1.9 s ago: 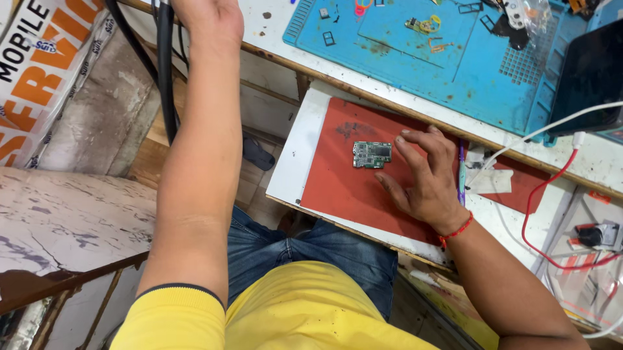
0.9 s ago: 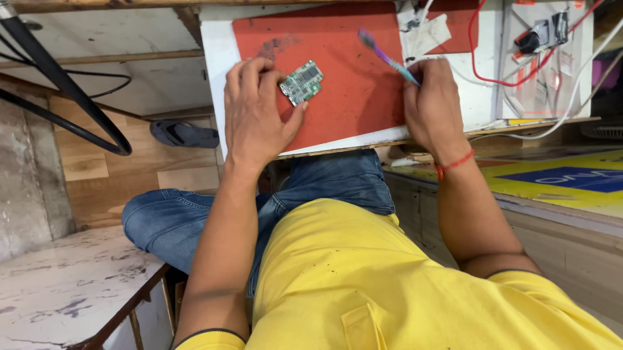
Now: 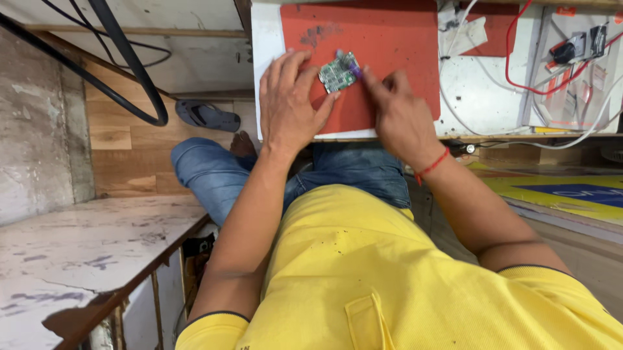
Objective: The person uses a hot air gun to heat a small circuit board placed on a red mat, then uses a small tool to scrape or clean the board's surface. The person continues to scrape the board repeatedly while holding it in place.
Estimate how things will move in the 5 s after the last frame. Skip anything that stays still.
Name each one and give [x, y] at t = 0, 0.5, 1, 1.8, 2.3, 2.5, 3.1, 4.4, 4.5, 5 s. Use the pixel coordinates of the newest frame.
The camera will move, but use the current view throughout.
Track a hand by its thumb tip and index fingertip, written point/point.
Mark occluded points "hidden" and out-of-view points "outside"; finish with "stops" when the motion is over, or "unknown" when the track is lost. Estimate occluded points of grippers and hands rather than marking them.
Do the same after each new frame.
small green circuit board: [339, 73] [344, 73] [341, 73] [340, 85] [340, 89] [342, 93] [342, 82] stops
purple and teal toothbrush: [360, 76] [345, 92] [353, 79] [360, 78] [351, 99] [372, 78] [366, 78] [348, 99] [367, 74] [366, 74]
left hand: [336, 98]/[319, 71] [336, 97]/[319, 71] [335, 99]/[317, 72] [335, 107]/[317, 81] [334, 113]/[317, 85] [335, 116]/[319, 90] [334, 107]/[318, 82] [335, 103]/[323, 79] stops
right hand: [382, 108]/[361, 76] [378, 115]/[356, 81] [379, 99]/[359, 74] [380, 108]/[358, 79] [384, 118]/[359, 91] [391, 107]/[373, 80] [385, 116]/[359, 88] [386, 114]/[361, 87] [386, 112]/[361, 85] [390, 107]/[368, 76]

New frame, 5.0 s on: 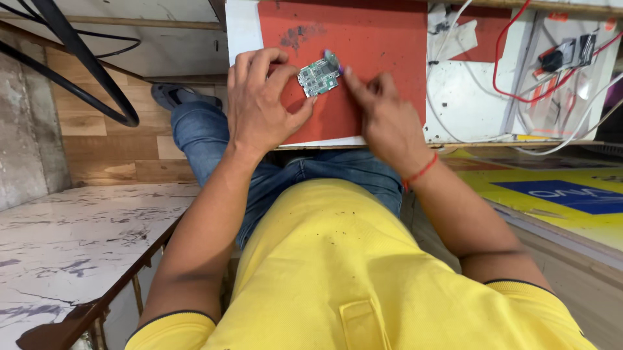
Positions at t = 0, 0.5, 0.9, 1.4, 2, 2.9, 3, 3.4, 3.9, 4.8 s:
purple and teal toothbrush: [343, 71] [338, 73] [334, 84] [337, 87] [324, 98] [326, 92] [334, 82] [327, 93] [335, 84] [343, 86]
right hand: [370, 106]/[347, 72] [368, 110]/[344, 75] [370, 113]/[344, 82] [364, 114]/[342, 84] [362, 117]/[336, 88] [361, 112]/[336, 84] [360, 115]/[335, 88] [358, 120]/[330, 85] [365, 118]/[341, 89] [367, 111]/[345, 76]

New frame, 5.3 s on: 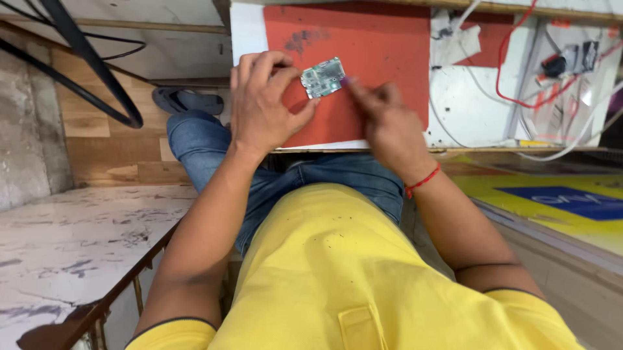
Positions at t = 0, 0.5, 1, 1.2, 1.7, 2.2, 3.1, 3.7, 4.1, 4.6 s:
purple and teal toothbrush: [345, 83] [346, 67] [346, 61] [341, 67] [336, 66] [324, 92] [335, 73] [340, 63] [332, 97] [343, 65]
right hand: [363, 103]/[344, 72] [370, 108]/[344, 75] [367, 100]/[344, 67] [365, 108]/[339, 76] [360, 105]/[337, 72] [354, 114]/[322, 80] [364, 105]/[339, 70] [370, 108]/[344, 69] [359, 116]/[343, 82] [367, 105]/[341, 71]

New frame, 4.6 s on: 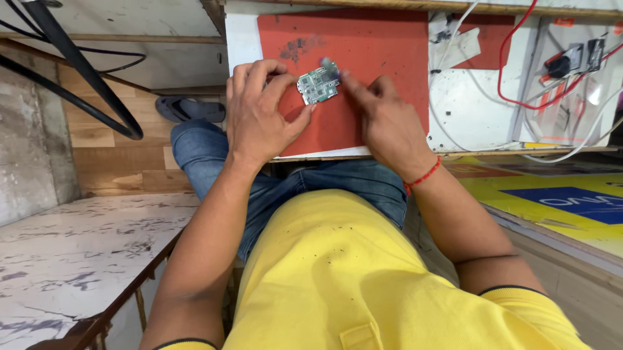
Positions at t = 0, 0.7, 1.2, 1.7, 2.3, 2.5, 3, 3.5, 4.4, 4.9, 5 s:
purple and teal toothbrush: [342, 76] [339, 86] [339, 78] [335, 72] [327, 96] [317, 99] [328, 98] [322, 100] [336, 82] [334, 75] [334, 84]
right hand: [367, 115]/[340, 82] [365, 108]/[338, 77] [359, 113]/[336, 86] [355, 112]/[333, 85] [354, 114]/[331, 88] [354, 117]/[328, 90] [356, 118]/[333, 91] [359, 116]/[331, 88] [360, 113]/[336, 83] [360, 105]/[338, 73] [357, 107]/[333, 78]

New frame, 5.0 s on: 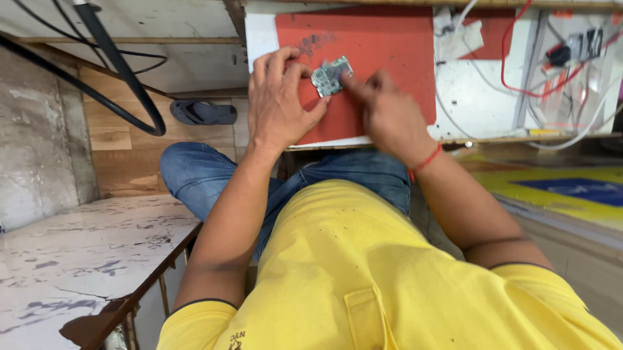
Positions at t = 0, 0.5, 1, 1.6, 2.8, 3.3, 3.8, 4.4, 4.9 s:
purple and teal toothbrush: [343, 78] [349, 59] [351, 59] [337, 84] [343, 80] [348, 80] [352, 75] [339, 88] [335, 95]
right hand: [365, 99]/[342, 72] [373, 93]/[350, 66] [380, 101]/[355, 69] [367, 107]/[340, 78] [370, 102]/[345, 75] [374, 109]/[348, 77] [375, 107]/[354, 73] [379, 111]/[353, 77] [368, 107]/[341, 79]

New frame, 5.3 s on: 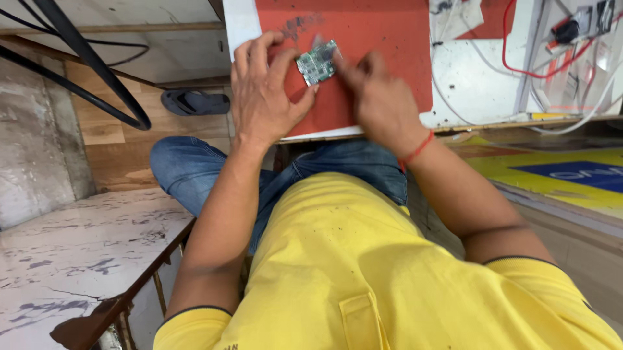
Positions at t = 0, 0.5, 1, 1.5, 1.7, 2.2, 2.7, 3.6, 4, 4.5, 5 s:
purple and teal toothbrush: [334, 58] [332, 66] [325, 66] [322, 48] [341, 51] [337, 46] [336, 69] [336, 63] [336, 56] [327, 44] [339, 59]
left hand: [313, 89]/[297, 58] [312, 87]/[297, 56] [311, 86]/[293, 52] [312, 91]/[294, 52] [313, 89]/[290, 59] [309, 83]/[285, 72] [312, 88]/[289, 65] [314, 88]/[291, 66] [314, 85]/[289, 62] stops

